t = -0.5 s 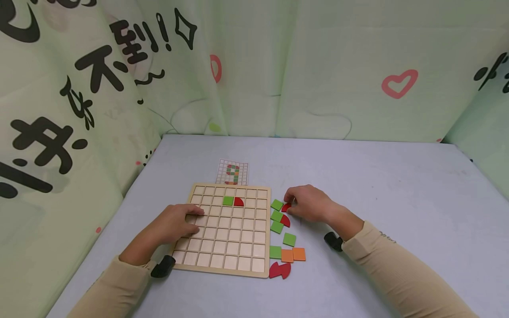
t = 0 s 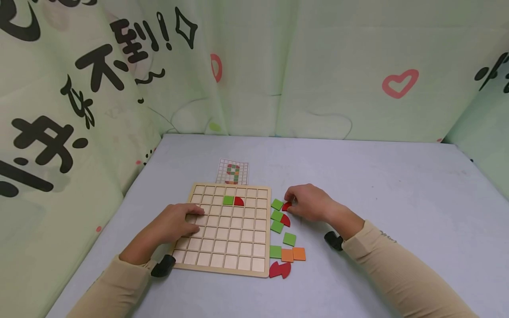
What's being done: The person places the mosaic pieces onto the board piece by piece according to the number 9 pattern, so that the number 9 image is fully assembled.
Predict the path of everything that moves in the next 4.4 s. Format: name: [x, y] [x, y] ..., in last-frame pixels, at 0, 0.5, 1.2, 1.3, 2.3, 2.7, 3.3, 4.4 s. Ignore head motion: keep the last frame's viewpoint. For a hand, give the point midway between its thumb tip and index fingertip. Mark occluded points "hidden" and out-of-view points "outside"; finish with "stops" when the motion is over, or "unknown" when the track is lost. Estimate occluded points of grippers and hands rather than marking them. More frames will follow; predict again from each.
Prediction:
red quarter-circle piece: [286, 207] [284, 205] [277, 202] [275, 201] [256, 196] [250, 195] [238, 193] [223, 195]
right hand: [293, 204] [291, 203] [283, 200] [282, 200] [263, 195] [257, 195] [246, 193] [231, 194]

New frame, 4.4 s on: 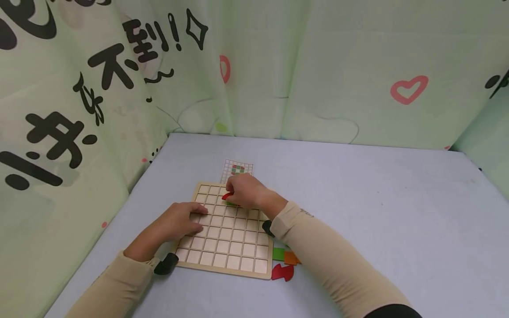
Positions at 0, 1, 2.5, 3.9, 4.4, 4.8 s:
right hand: [235, 195] [230, 197] [231, 198] [247, 191] [261, 191] [275, 196]

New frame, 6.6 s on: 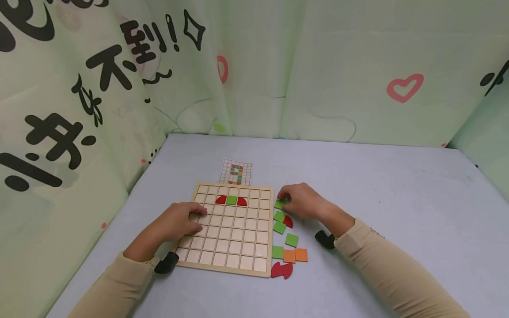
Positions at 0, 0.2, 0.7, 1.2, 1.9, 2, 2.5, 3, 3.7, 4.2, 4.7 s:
green square tile: [279, 204] [279, 204] [279, 203] [277, 200] [260, 198] [257, 199] [243, 202] [231, 204] [224, 206] [222, 209] [221, 210]
right hand: [287, 202] [286, 202] [286, 201] [284, 197] [267, 196] [264, 197] [249, 200] [238, 202] [230, 204] stops

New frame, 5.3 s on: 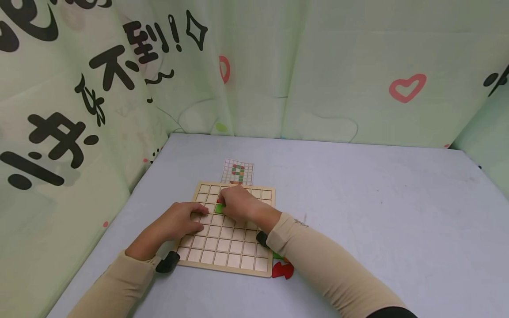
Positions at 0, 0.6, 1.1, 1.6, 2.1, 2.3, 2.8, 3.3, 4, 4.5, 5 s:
right hand: [229, 206] [228, 207] [229, 208] [229, 207] [246, 201] [256, 201] [276, 206] [280, 209] [283, 213] stops

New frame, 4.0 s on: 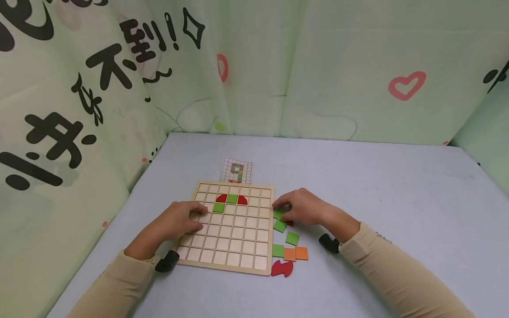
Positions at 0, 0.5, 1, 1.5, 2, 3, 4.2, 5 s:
green square tile: [278, 215] [278, 214] [278, 213] [278, 211] [277, 209] [278, 207] [253, 206] [244, 209]
right hand: [282, 212] [283, 211] [283, 210] [285, 208] [285, 207] [285, 204] [260, 203] [250, 206]

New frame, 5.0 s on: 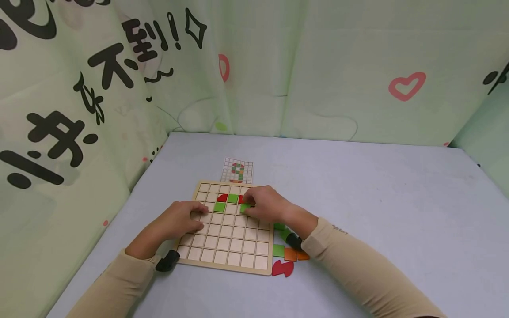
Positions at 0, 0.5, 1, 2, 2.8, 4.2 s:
right hand: [250, 206] [251, 208] [252, 207] [250, 208] [249, 208] [279, 202]

